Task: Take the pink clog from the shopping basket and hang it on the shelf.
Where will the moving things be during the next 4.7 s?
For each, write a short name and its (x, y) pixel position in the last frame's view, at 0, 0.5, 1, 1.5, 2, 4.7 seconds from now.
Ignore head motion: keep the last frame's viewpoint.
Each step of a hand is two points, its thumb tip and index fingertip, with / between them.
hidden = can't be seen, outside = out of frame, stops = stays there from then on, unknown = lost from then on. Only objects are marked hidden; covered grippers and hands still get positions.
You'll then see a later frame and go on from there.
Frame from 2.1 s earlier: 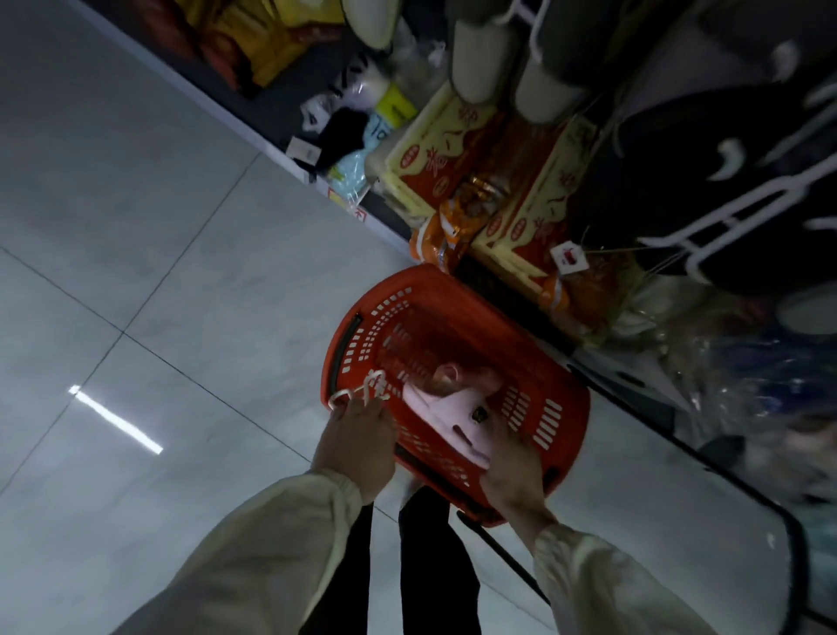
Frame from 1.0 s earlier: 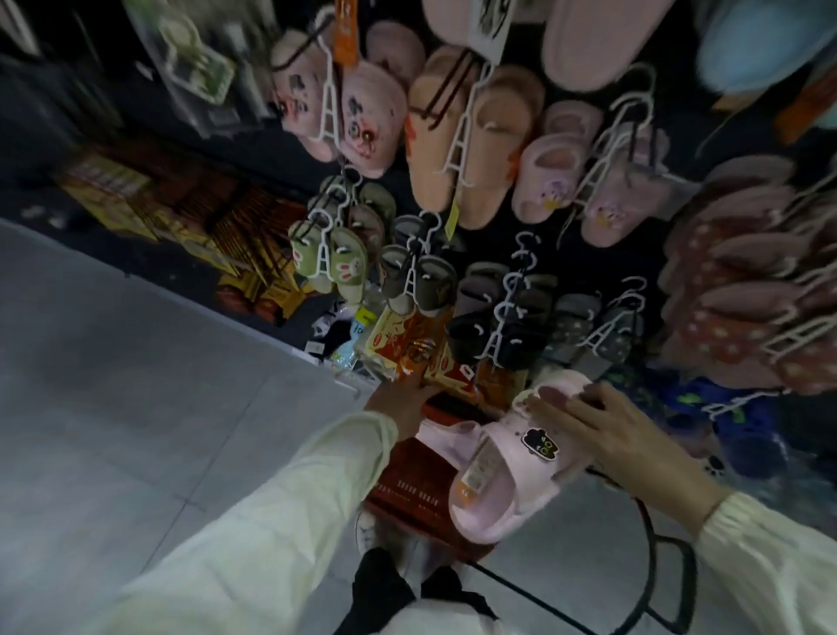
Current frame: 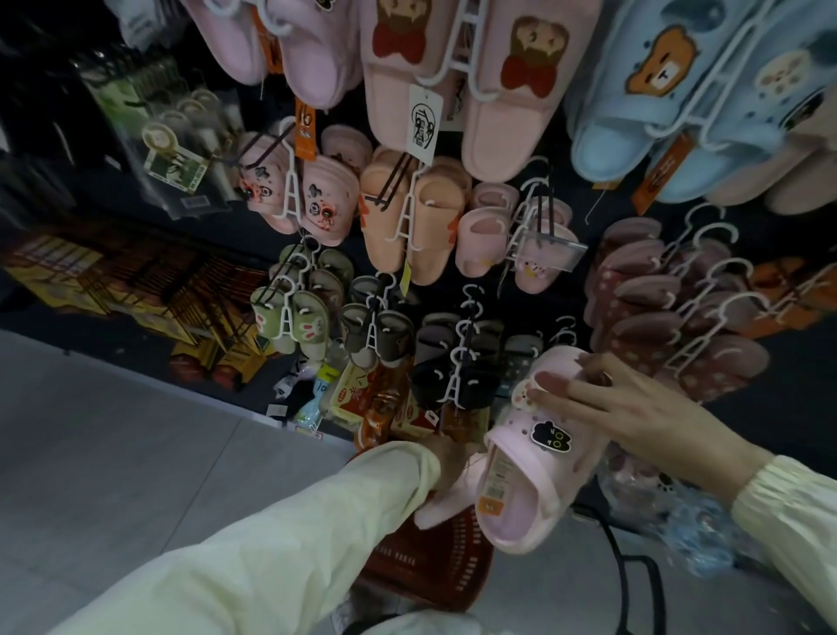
pink clog with rabbit and cat charms: (539, 449) (530, 465) (525, 481) (538, 461) (521, 458) hidden
pink clog with bear charm: (452, 496) (458, 445) (434, 512) (423, 472) (439, 441) hidden
white plastic shoe hanger: (396, 420) (383, 425) (405, 426) (382, 402) (399, 356) (398, 278)
left hand: (450, 475)/(452, 464) (449, 464)/(440, 416) (457, 460)/(455, 457) (424, 444)/(432, 401) (456, 427)/(508, 357) unknown
right hand: (630, 424)/(542, 372) (615, 411)/(540, 380) (596, 435)/(534, 403) (604, 429)/(545, 373) (584, 405)/(524, 379) (393, 284)/(384, 252)

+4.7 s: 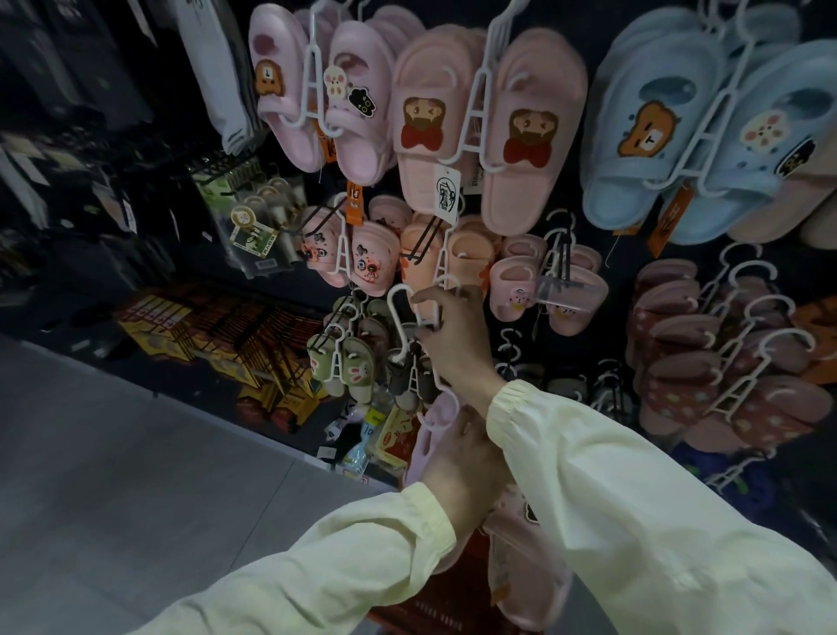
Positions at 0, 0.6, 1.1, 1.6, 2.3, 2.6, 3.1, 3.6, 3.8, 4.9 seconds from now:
pink clog with rabbit and cat charms: hidden (499, 477) (486, 423) (484, 394) (507, 373) (504, 373) (503, 372) (518, 369) (520, 392) (519, 402)
pink clog with bear charm: hidden (414, 450) (397, 397) (404, 379) (413, 370) (413, 375) (402, 386) (418, 397) (423, 402) (428, 388)
white plastic shoe hanger: (425, 321) (465, 313) (467, 387) (501, 342) (482, 329) (471, 329) (454, 349) (473, 350) (483, 359) (482, 345)
right hand: (420, 326)/(412, 299) (499, 311)/(480, 271) (487, 370)/(475, 344) (495, 350)/(481, 336) (490, 335)/(498, 391) (482, 338)/(473, 358) (464, 369)/(476, 383) (493, 353)/(484, 381) (511, 357)/(509, 394) (508, 338)/(506, 381)

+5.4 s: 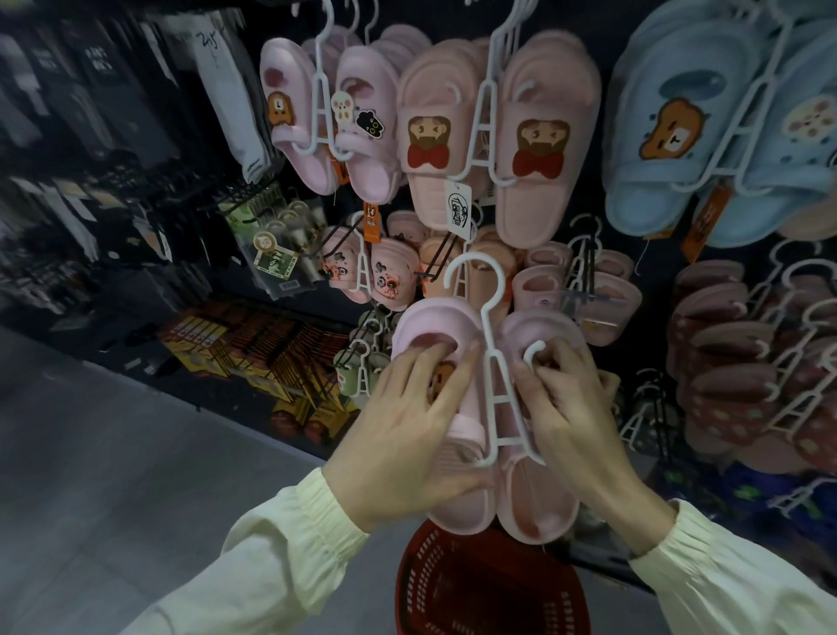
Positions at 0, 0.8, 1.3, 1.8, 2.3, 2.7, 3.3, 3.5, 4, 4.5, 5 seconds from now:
pink clog with rabbit and cat charms: (539, 429) (567, 407) (583, 376) (603, 389) (589, 430) (502, 387) (386, 281) (356, 229) (323, 123) (327, 113) (338, 123)
pink clog with bear charm: (447, 414) (447, 432) (457, 439) (470, 423) (453, 418) (384, 415) (276, 301) (249, 245) (240, 138) (249, 120) (258, 128)
white plastic shoe hanger: (494, 367) (499, 400) (514, 416) (528, 393) (516, 392) (439, 374) (325, 263) (295, 209) (274, 107) (280, 90) (294, 100)
left hand: (504, 469)/(473, 342) (480, 486)/(484, 369) (484, 501)/(505, 399) (506, 487)/(516, 381) (487, 474)/(493, 387) (438, 461)/(419, 377) (326, 343)/(305, 266) (294, 295)/(278, 211) (277, 203)/(262, 112) (282, 172)/(269, 86) (289, 180)/(280, 98)
right hand: (523, 358)/(505, 397) (560, 331)/(549, 367) (570, 313)/(564, 318) (573, 345)/(580, 320) (555, 437)/(558, 408) (484, 487)/(474, 362) (368, 354)/(352, 256) (334, 298)/(317, 201) (299, 195)/(291, 100) (310, 172)/(294, 78) (322, 181)/(308, 92)

